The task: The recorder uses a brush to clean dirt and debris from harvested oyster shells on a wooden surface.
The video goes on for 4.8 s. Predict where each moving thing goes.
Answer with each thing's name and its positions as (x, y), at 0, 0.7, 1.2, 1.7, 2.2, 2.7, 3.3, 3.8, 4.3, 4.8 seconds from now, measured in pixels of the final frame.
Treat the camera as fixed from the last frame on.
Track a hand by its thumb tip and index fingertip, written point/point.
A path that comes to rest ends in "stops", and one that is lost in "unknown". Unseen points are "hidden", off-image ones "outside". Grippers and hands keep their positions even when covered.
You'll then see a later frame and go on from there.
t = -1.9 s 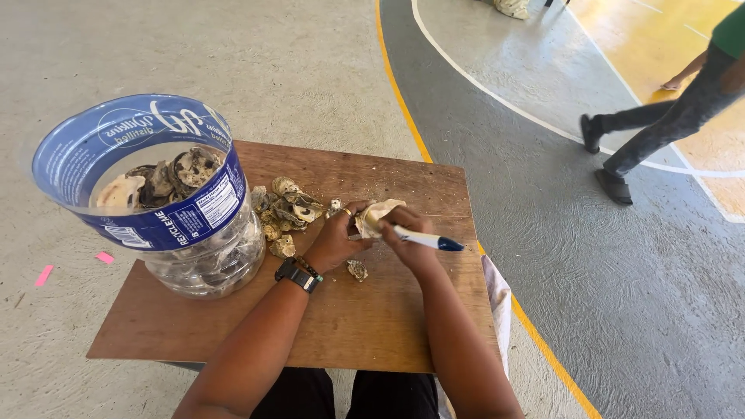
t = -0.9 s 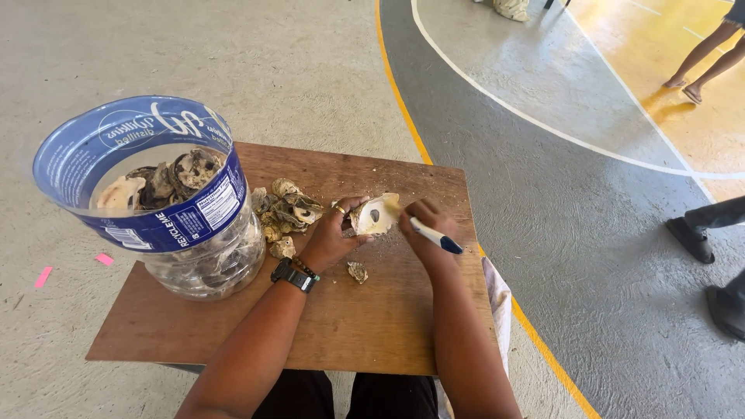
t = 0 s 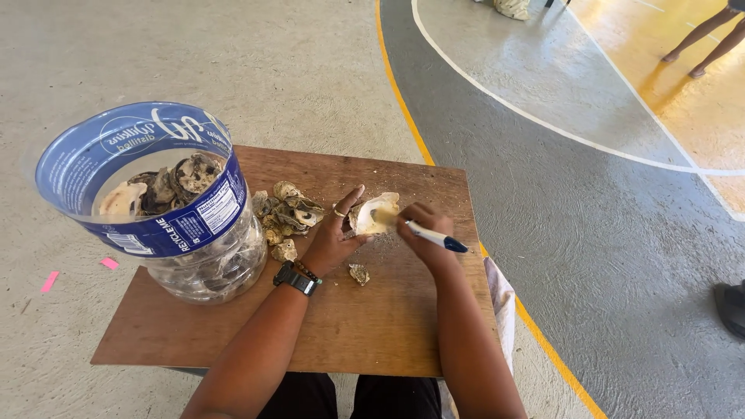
white paintbrush with blue tip: (420, 230) (435, 224) (420, 233) (424, 233) (424, 237) (392, 250) (404, 246) (386, 263) (392, 252) (397, 251)
large pale oyster shell: (376, 214) (373, 216) (369, 208) (368, 209) (370, 210) (363, 202) (367, 205) (368, 209) (367, 210) (375, 211)
left hand: (373, 239)/(361, 187) (356, 214)/(367, 227) (355, 217)/(363, 223) (346, 211)/(357, 223) (346, 211)/(356, 226) (340, 207)/(354, 220) (341, 210)/(353, 221) (344, 211)/(355, 229) (354, 219)/(360, 231) (363, 226)/(363, 235)
right hand: (398, 219)/(400, 222) (418, 203)/(420, 208) (402, 206)/(404, 213) (405, 208)/(405, 215) (409, 208)/(407, 216) (377, 223)/(381, 228) (388, 220)/(389, 228) (363, 239)/(371, 241) (370, 230)/(377, 233) (375, 226)/(377, 231)

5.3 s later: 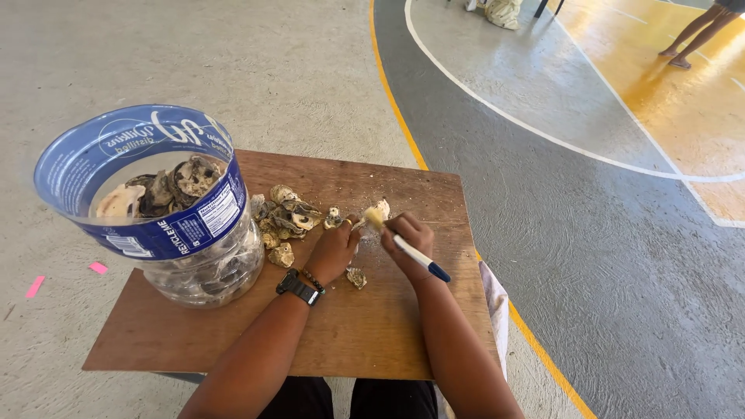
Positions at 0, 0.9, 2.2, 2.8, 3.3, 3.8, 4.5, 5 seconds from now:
white paintbrush with blue tip: (406, 247) (443, 226) (428, 238) (428, 241) (425, 244) (438, 238) (428, 237) (420, 245)
large pale oyster shell: (375, 215) (375, 216) (362, 206) (364, 206) (367, 209) (372, 215) (364, 205) (366, 209)
left hand: (362, 231)/(357, 218) (358, 228)/(360, 216) (340, 211)/(344, 220) (342, 212)/(344, 223) (341, 214)/(341, 226) (343, 218)/(354, 226) (338, 213)/(338, 225) (339, 214)/(342, 225)
right hand: (384, 225)/(387, 231) (422, 204)/(422, 212) (407, 214)/(404, 221) (410, 211)/(411, 217) (406, 217)/(407, 220) (423, 207)/(422, 215) (414, 206)/(413, 214) (405, 215)/(405, 224)

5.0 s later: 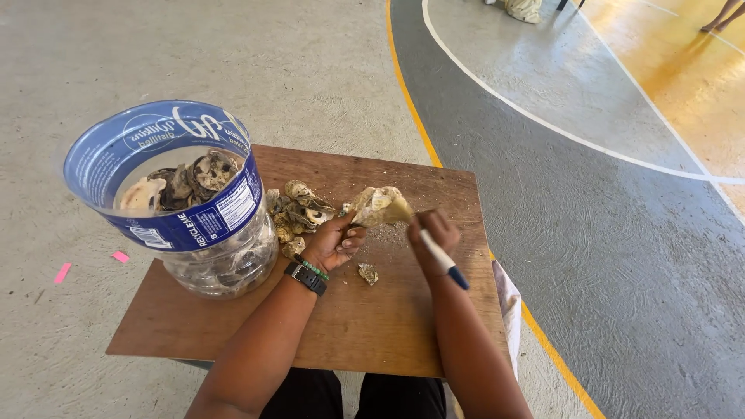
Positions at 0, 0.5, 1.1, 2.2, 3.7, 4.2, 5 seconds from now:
white paintbrush with blue tip: (431, 243) (416, 243) (414, 242) (429, 231) (435, 232) (414, 245) (439, 222)
left hand: (350, 210)/(353, 221) (352, 211)/(360, 223) (356, 214)/(362, 227) (370, 222)/(366, 235) (372, 224)/(374, 226) stops
right hand: (416, 213)/(416, 222) (396, 219)/(396, 224) (388, 226)/(391, 230) (410, 208)/(412, 216) (414, 206)/(413, 216) (385, 231)/(393, 231) (419, 203)/(424, 206)

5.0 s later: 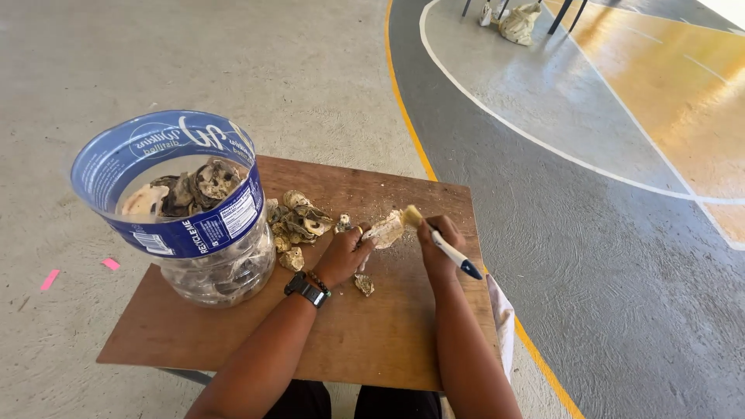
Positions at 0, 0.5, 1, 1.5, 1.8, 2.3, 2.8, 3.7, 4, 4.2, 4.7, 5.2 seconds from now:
white paintbrush with blue tip: (442, 243) (445, 250) (448, 250) (456, 251) (438, 257) (426, 262) (442, 258) (452, 246) (418, 262) (452, 249) (440, 251) (431, 261)
large pale oyster shell: (385, 229) (385, 237) (383, 241) (385, 246) (387, 236) (384, 233) (384, 231) (383, 234) (386, 231) (381, 232) (380, 228) (380, 226)
left hand: (376, 245)/(377, 242) (374, 245)/(368, 230) (372, 246)/(370, 230) (374, 249)/(374, 237) (373, 246)/(372, 241) (368, 245)/(368, 237) (366, 245)/(369, 236) (369, 242)/(371, 232) (373, 244)/(371, 238) (366, 237)/(368, 237) (357, 230)/(366, 240) (353, 228)/(365, 238)
right hand: (423, 224)/(428, 227) (422, 231)/(422, 235) (428, 230)/(425, 237) (429, 230)/(426, 239) (416, 236)/(414, 242) (396, 246)/(398, 249) (410, 241)/(410, 244) (426, 227)/(425, 232) (390, 247)/(390, 248) (429, 226)/(429, 232) (415, 230)/(415, 237) (413, 234)/(412, 240)

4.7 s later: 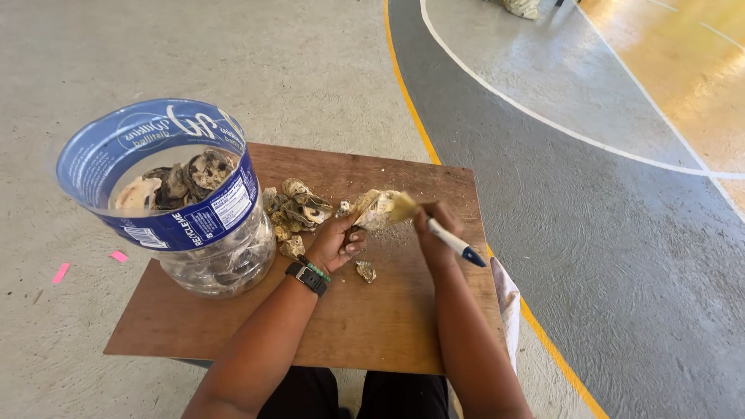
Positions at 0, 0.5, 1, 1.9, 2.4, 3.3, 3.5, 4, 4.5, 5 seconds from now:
white paintbrush with blue tip: (439, 230) (431, 240) (437, 240) (424, 240) (430, 235) (446, 226) (415, 238) (421, 235) (447, 221) (465, 218)
left hand: (354, 212)/(364, 222) (350, 209)/(362, 219) (354, 210)/(352, 224) (353, 213)/(360, 223) (359, 217)/(363, 224) (362, 211)/(360, 220) (362, 216)/(368, 220) (365, 216)/(374, 224) (375, 224)/(376, 232) (372, 224)/(377, 226)
right hand: (413, 209)/(414, 217) (411, 214)/(411, 220) (420, 209)/(421, 215) (395, 218)/(397, 223) (408, 210)/(409, 215) (420, 204)/(416, 211) (385, 220)/(386, 227) (390, 223)/(391, 227) (426, 199)/(426, 204) (444, 196)/(442, 204)

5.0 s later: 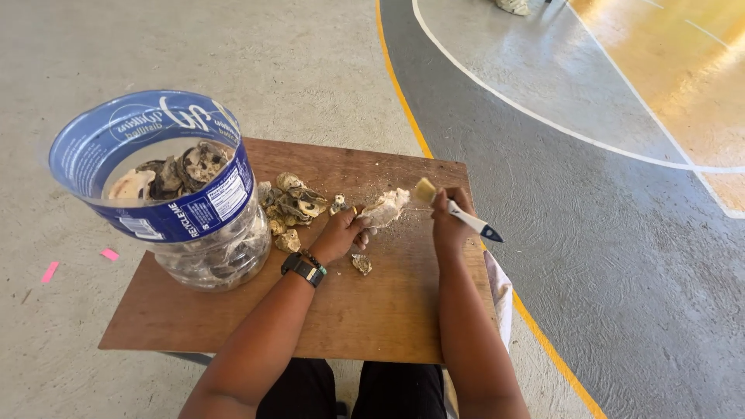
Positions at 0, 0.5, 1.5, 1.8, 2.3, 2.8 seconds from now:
white paintbrush with blue tip: (459, 213) (452, 217) (425, 226) (425, 221) (415, 226) (413, 227)
left hand: (367, 220)/(372, 223) (360, 216)/(371, 207) (372, 223)/(378, 210) (376, 224)/(363, 183) (372, 230)/(373, 194) (375, 232)/(374, 196)
right hand: (438, 191)/(436, 199) (431, 193)/(433, 200) (396, 207)/(398, 211) (398, 207)/(400, 212) (389, 215)/(392, 217) (385, 217)/(386, 218)

